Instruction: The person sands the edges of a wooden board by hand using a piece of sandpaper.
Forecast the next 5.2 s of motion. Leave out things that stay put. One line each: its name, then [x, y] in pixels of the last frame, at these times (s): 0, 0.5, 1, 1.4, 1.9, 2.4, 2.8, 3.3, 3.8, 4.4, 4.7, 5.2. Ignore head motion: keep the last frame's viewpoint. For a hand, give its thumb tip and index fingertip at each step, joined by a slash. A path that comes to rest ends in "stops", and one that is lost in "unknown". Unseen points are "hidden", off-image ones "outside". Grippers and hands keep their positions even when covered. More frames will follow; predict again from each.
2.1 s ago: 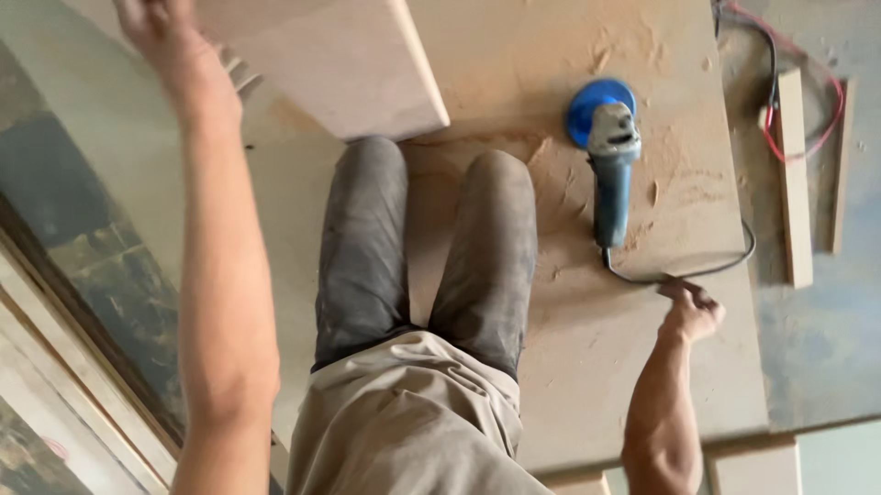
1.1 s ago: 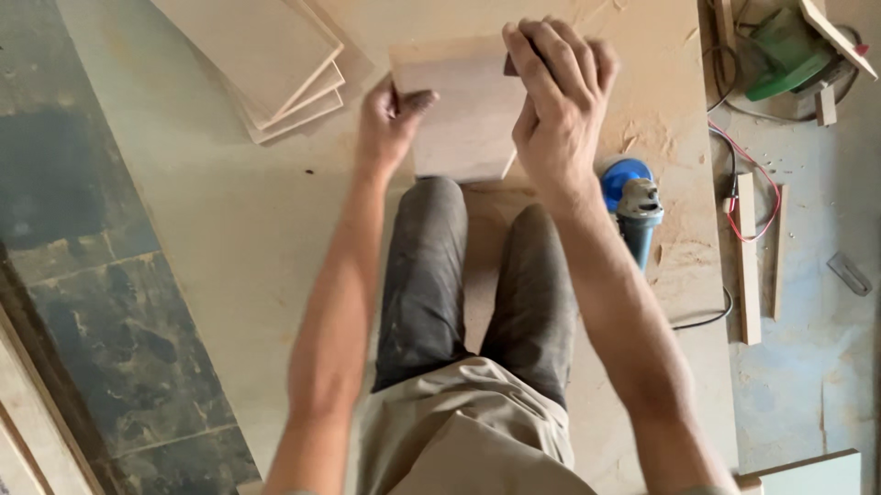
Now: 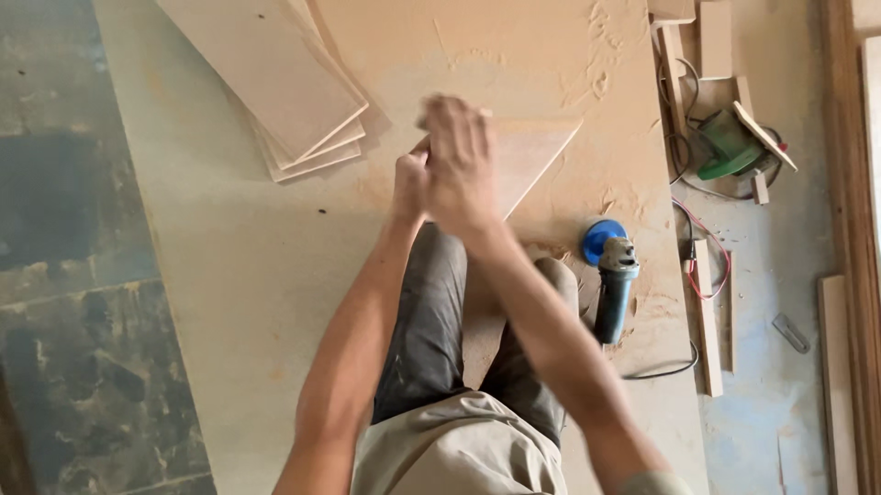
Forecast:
light wooden board: [512, 165] [477, 166] [506, 152] [505, 151] [479, 151] [498, 142] [499, 146] [477, 152] [509, 146] [490, 148] [506, 151] [500, 148]
dark brown sandpaper piece: [434, 115] [529, 99] [426, 110] [444, 110] [502, 97] [398, 104] [444, 106] [502, 109] [444, 114] [389, 113] [421, 110] [475, 104]
left hand: [459, 153]/[453, 142] [453, 144]/[448, 130] [446, 148]/[448, 135] [451, 140]/[442, 132] [449, 140]/[445, 130] [449, 135]/[449, 120] [451, 135]/[444, 127] [455, 145]/[446, 138] [453, 143]/[443, 138] [437, 135]/[438, 128] [432, 126]/[437, 120] [445, 135]/[446, 124]
right hand: [434, 149]/[451, 101] [483, 136]/[529, 87] [440, 159]/[457, 104] [464, 158]/[462, 109] [474, 145]/[487, 75] [424, 143]/[431, 83] [449, 140]/[459, 79] [472, 145]/[479, 86] [453, 161]/[454, 102] [401, 157]/[406, 94] [411, 152]/[441, 89] [451, 145]/[471, 86]

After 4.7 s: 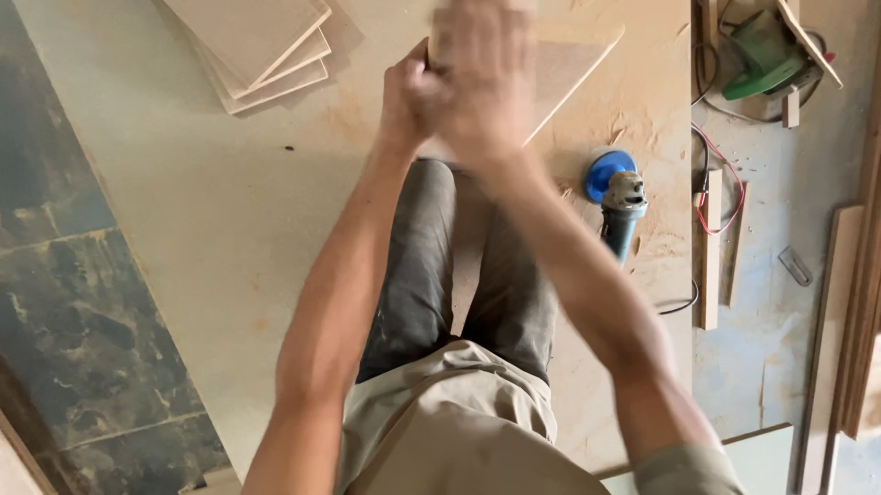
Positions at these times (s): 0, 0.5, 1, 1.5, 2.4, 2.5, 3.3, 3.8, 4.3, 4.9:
light wooden board: [530, 85] [521, 81] [487, 94] [505, 88] [506, 82] [495, 96] [486, 88] [491, 87] [487, 92] [499, 101]
dark brown sandpaper piece: [432, 28] [498, 23] [565, 18] [659, 38] [501, 8] [616, 27] [587, 24] [570, 22] [553, 51] [611, 20]
left hand: [444, 51]/[449, 43] [458, 63]/[460, 49] [447, 73]/[442, 54] [458, 70]/[446, 51] [458, 73]/[452, 57] [452, 83]/[444, 64] [451, 81]/[442, 66] [456, 83]/[445, 64] [463, 84]/[449, 66] [462, 93]/[447, 74]
right hand: [419, 83]/[458, 2] [465, 75]/outside [514, 72]/[542, 1] [630, 92]/[623, 52] [518, 52]/[588, 15] [525, 50]/[597, 23] [510, 55]/[565, 6] [553, 80]/[553, 11] [554, 78]/[574, 19] [592, 59]/outside

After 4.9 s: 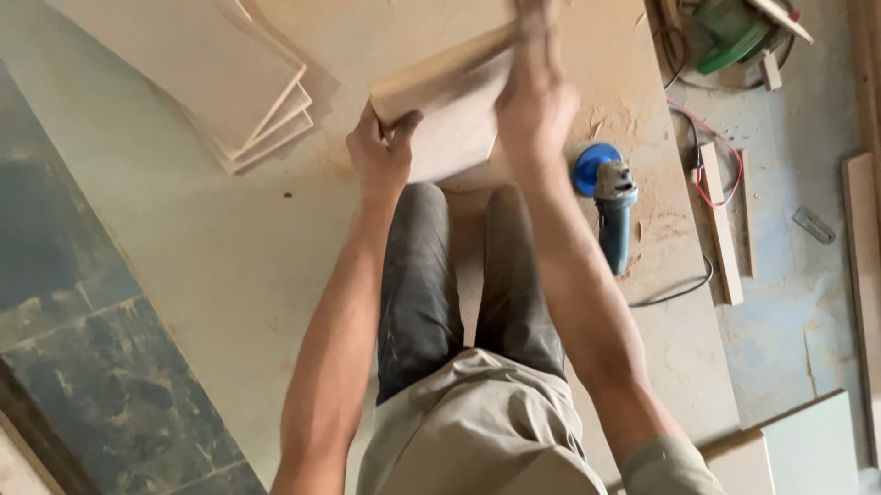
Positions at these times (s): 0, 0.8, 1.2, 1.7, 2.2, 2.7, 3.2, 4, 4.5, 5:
light wooden board: [452, 113] [451, 99] [480, 94] [458, 95] [443, 90] [426, 90] [441, 90] [448, 84] [437, 90] [457, 84]
dark brown sandpaper piece: [527, 16] [463, 32] [422, 52] [465, 2] outside [428, 17] [376, 47] [366, 48] [442, 4] [381, 49]
left hand: [416, 114]/[399, 100] [422, 109]/[403, 96] [420, 104]/[405, 88] [414, 100]/[399, 86] [407, 91]/[392, 73] [398, 89]/[383, 71] [399, 94]/[384, 75] [407, 100]/[392, 84] [403, 100]/[386, 84] [403, 101]/[394, 84]
right hand: [522, 55]/outside [515, 70]/[518, 22] [473, 108]/[452, 61] [483, 80]/[473, 27] [481, 66]/[464, 10] [452, 66]/[426, 16] [426, 72]/[396, 44] [425, 85]/[388, 37] [448, 65]/[409, 14] [440, 81]/[397, 48]

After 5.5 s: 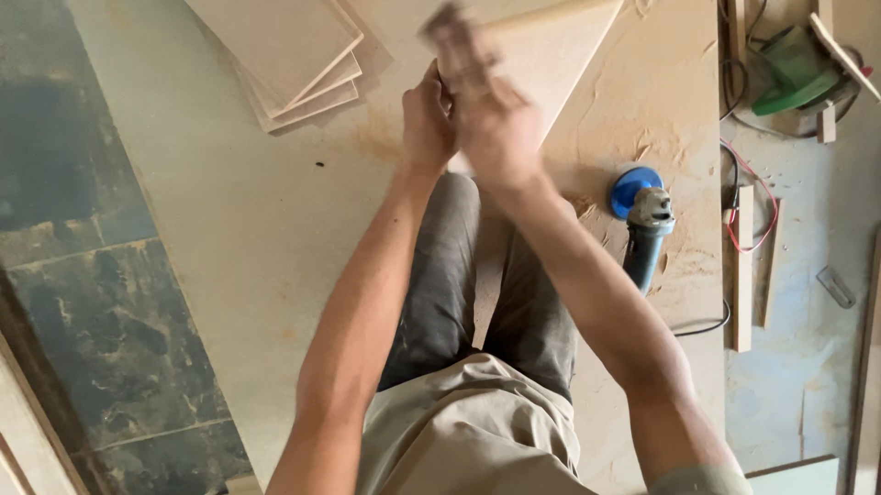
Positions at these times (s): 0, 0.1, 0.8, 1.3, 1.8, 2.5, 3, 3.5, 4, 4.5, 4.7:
light wooden board: [520, 85] [523, 86] [517, 90] [516, 96] [515, 101] [577, 133] [580, 104] [580, 106] [517, 71] [509, 68] [531, 58]
dark brown sandpaper piece: [445, 28] [452, 27] [464, 40] [510, 52] [514, 43] [680, 195] [661, 173] [638, 200] [598, 9] outside [461, 3]
left hand: [471, 87]/[462, 65] [471, 88]/[462, 65] [463, 92]/[456, 64] [475, 100]/[462, 76] [482, 103]/[465, 87] [520, 145]/[510, 127] [540, 117]/[524, 94] [566, 111]/[524, 103] [466, 57]/[462, 44] [476, 55]/[471, 30] [475, 52]/[476, 34]
right hand: [484, 77]/[459, 38] [518, 68]/[502, 22] [533, 86]/[524, 43] [537, 112]/[525, 61] [590, 96]/[590, 56] [694, 206]/[691, 188] [676, 188]/[663, 179] [640, 203]/[648, 198] [600, 46]/[611, 4] [566, 32]/outside [506, 59]/outside

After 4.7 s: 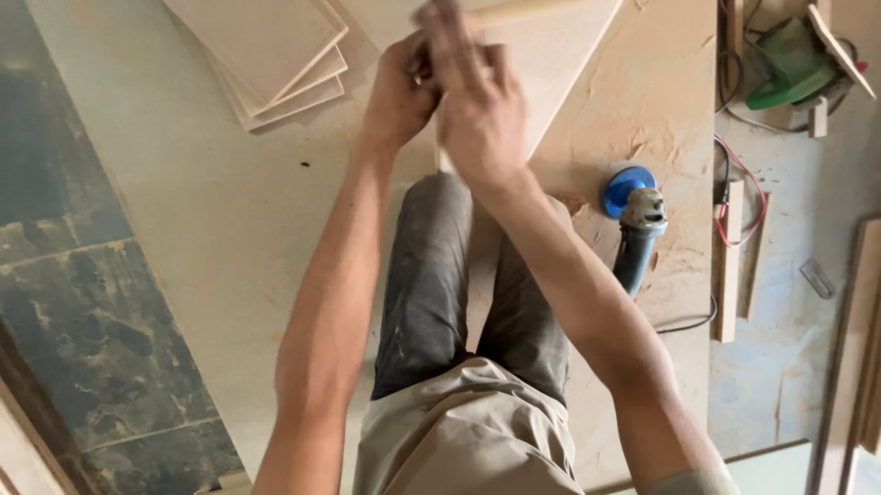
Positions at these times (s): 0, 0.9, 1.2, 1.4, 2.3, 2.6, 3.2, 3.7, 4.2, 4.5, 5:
light wooden board: [516, 76] [513, 77] [520, 84] [513, 83] [513, 85] [508, 94] [525, 92] [502, 92] [537, 105] [546, 107] [574, 97]
dark brown sandpaper piece: [438, 21] [457, 41] [450, 42] [487, 47] [453, 44] [595, 28] [472, 52] [504, 33] [662, 177] [615, 127] [616, 65]
left hand: [457, 68]/[458, 48] [456, 70]/[456, 43] [454, 63]/[456, 38] [462, 70]/[462, 49] [456, 70]/[444, 68] [461, 78]/[452, 62] [453, 93]/[448, 74] [456, 98]/[454, 72] [528, 93]/[502, 59] [575, 74]/[541, 43] [592, 42]/[541, 69]
right hand: [489, 80]/[461, 18] [486, 94]/[468, 32] [499, 96]/[458, 33] [502, 98]/[472, 33] [486, 93]/[480, 25] [567, 66]/[567, 13] [547, 103]/[550, 49] [589, 104]/[587, 85] [669, 192]/[669, 168] [602, 156]/[633, 119] [563, 113]/[614, 90]

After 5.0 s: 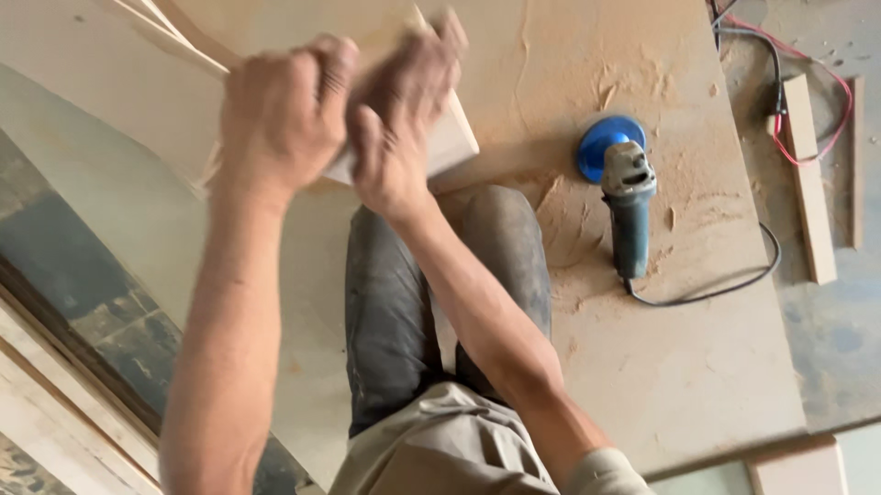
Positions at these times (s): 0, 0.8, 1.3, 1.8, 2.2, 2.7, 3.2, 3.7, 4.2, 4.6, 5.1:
light wooden board: [385, 107] [363, 113] [363, 127] [374, 116] [363, 131] [372, 128] [368, 128] [366, 123] [374, 137] [383, 138] [370, 148]
dark brown sandpaper piece: [429, 41] [446, 83] [410, 25] [401, 16] [393, 9] [420, 42] [447, 74] [427, 86] hidden hidden hidden
left hand: [354, 46]/[338, 89] [349, 50]/[335, 69] [354, 66]/[339, 84] [358, 56]/[341, 79] [355, 64]/[333, 87] [356, 69]/[333, 95] [354, 68]/[335, 86] [357, 58]/[344, 73] [368, 80]/[351, 94] [375, 83]/[358, 91] [379, 73]/[370, 70]
right hand: [387, 127]/[446, 69] [405, 121]/[456, 62] [396, 114]/[437, 47] [415, 93]/[440, 30] [411, 104]/[431, 48] [404, 134]/[443, 54] [388, 135]/[440, 66] [389, 124]/[435, 55] [402, 123]/[450, 47] [421, 120]/[458, 47] [424, 116]/[458, 40]

